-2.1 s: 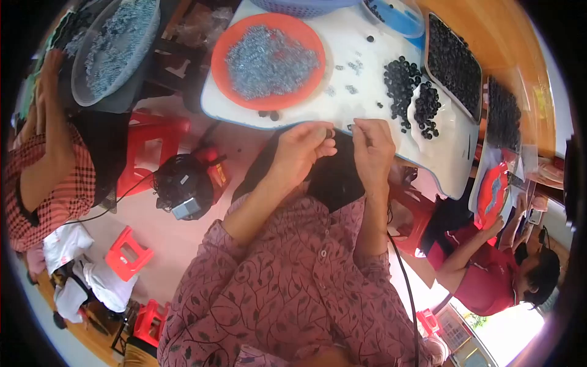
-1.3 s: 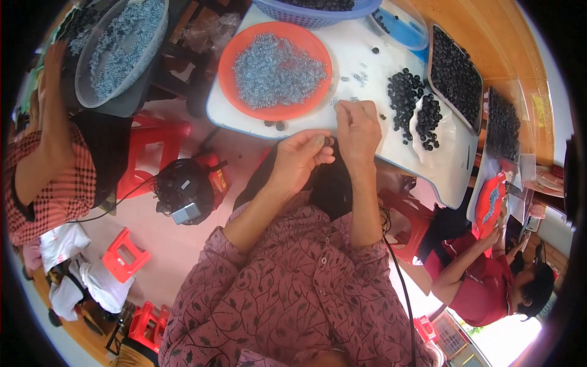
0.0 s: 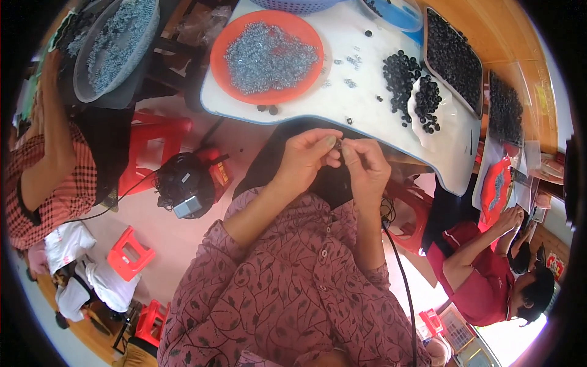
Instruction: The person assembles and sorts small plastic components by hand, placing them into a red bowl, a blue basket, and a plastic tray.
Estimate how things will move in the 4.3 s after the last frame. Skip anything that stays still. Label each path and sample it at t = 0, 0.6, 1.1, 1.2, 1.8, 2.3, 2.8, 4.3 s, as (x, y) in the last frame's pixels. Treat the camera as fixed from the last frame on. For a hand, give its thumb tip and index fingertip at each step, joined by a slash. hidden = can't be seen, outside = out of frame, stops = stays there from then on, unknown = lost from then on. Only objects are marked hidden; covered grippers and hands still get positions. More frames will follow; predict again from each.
black round plastic cap: (338, 144) (336, 137) (342, 130) (345, 129) (350, 131) (355, 134) (358, 136) (350, 139)
small black plastic insert: (349, 121) (354, 126) (357, 130) (359, 131) (362, 135) (362, 135) (363, 136) (354, 139)
left hand: (330, 138)/(338, 135) (326, 133)/(333, 128) (331, 125)/(338, 119) (334, 124)/(342, 117) (341, 126)/(351, 120) (345, 129)/(355, 123) (348, 132)/(357, 126) (341, 133)/(351, 128)
right hand: (345, 149)/(346, 144) (354, 125)/(355, 116) (364, 132)/(361, 121) (367, 134)/(364, 123) (363, 140)/(366, 130) (361, 140)/(367, 135) (360, 142)/(367, 136) (353, 145)/(359, 135)

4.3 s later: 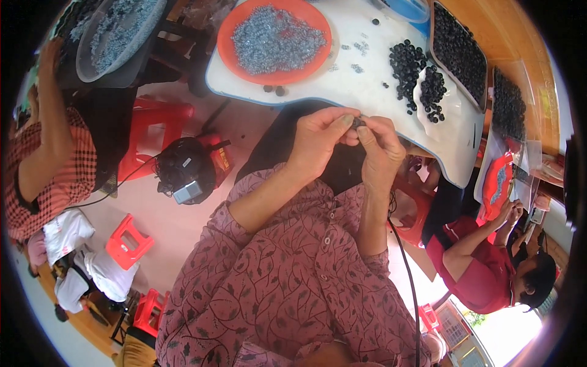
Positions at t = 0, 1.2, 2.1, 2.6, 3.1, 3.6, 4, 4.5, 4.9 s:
left hand: (347, 117)/(357, 113) (344, 122)/(348, 116) outside (386, 63)/(381, 58) (403, 100)/(401, 94) (532, 237)/(518, 268) (469, 237)/(498, 258) (360, 99)/(413, 139) (372, 109)/(373, 107)
right hand: (358, 129)/(365, 120) (353, 134)/(356, 122) (356, 127)/(359, 119) (409, 124)/(415, 118) (436, 138)/(439, 145) (432, 134)/(436, 134) (418, 115)/(424, 106) (406, 89)/(411, 66) (404, 94)/(399, 73)

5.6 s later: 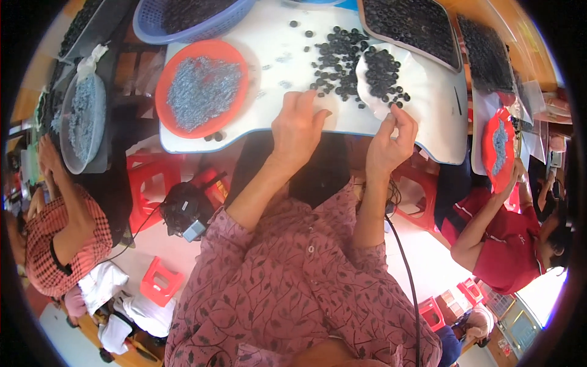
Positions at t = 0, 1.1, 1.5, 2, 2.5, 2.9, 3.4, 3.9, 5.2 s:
handful of black round caps: (381, 66) (390, 72) (378, 69) (358, 66) (340, 65) stops
left hand: (322, 110)/(314, 93) (390, 86)/(389, 77) (376, 76)/(374, 69) (362, 68)/(361, 63) (383, 102)/(386, 85) (374, 93)/(374, 87) (355, 87)/(355, 81) (331, 113)/(321, 85) (349, 114)/(340, 82)
right hand: (391, 116)/(394, 106) (393, 105)/(410, 87) (392, 103)/(400, 92) (391, 103)/(399, 94) (394, 103)/(398, 89) (394, 101)/(397, 93) (393, 101)/(396, 91) (395, 99)/(400, 90) (377, 95)/(386, 87)

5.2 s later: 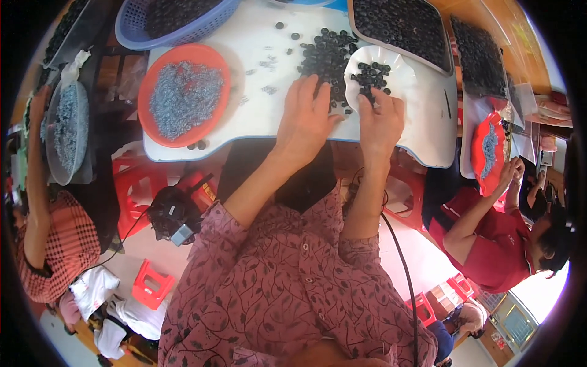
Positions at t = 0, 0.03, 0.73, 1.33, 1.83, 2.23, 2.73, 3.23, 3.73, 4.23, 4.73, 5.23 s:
right hand: (364, 98)/(374, 91) (364, 98)/(374, 91) (361, 98)/(364, 90) (341, 102)/(343, 94) (372, 103)/(378, 99) (373, 102)/(377, 99) (335, 105)/(338, 100) (385, 96)/(386, 78) (388, 102)/(385, 82) (381, 97)/(383, 83) (384, 98)/(387, 86) (384, 97)/(387, 88)

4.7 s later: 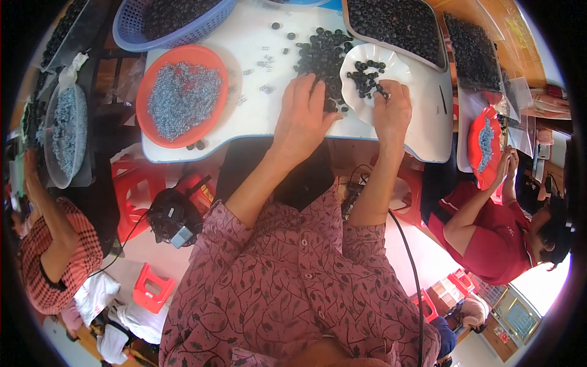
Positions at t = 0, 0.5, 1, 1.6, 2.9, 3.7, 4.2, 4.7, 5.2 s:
right hand: (380, 96)/(383, 84) (380, 95)/(384, 86) (376, 95)/(381, 85) (375, 95)/(382, 87) (379, 68)/(374, 54) (379, 88)/(379, 78) (330, 108)/(328, 99) (383, 101)/(383, 91) (378, 99)/(379, 89)

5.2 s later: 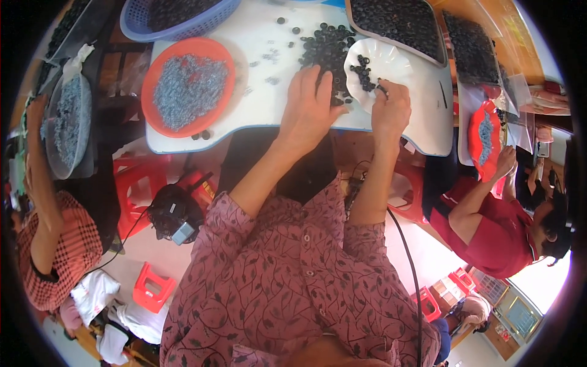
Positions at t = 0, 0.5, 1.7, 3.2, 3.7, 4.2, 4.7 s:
black round plastic cap: hidden hidden (313, 112) (291, 131) (304, 144) hidden hidden
small black plastic insert: hidden (362, 85) (348, 103) (312, 126) (309, 127) (308, 111) hidden
left hand: (341, 109)/(329, 74) (304, 98)/(295, 74) (305, 124)/(308, 108) (280, 133)/(291, 121) (293, 142)/(304, 134) (309, 144)/(316, 139) (302, 143)/(309, 138)
right hand: (380, 92)/(380, 82) (365, 90)/(367, 80) (344, 108)/(356, 95) (316, 131)/(316, 123) (314, 133)/(314, 124) (313, 119)/(313, 112) (278, 84)/(275, 72)

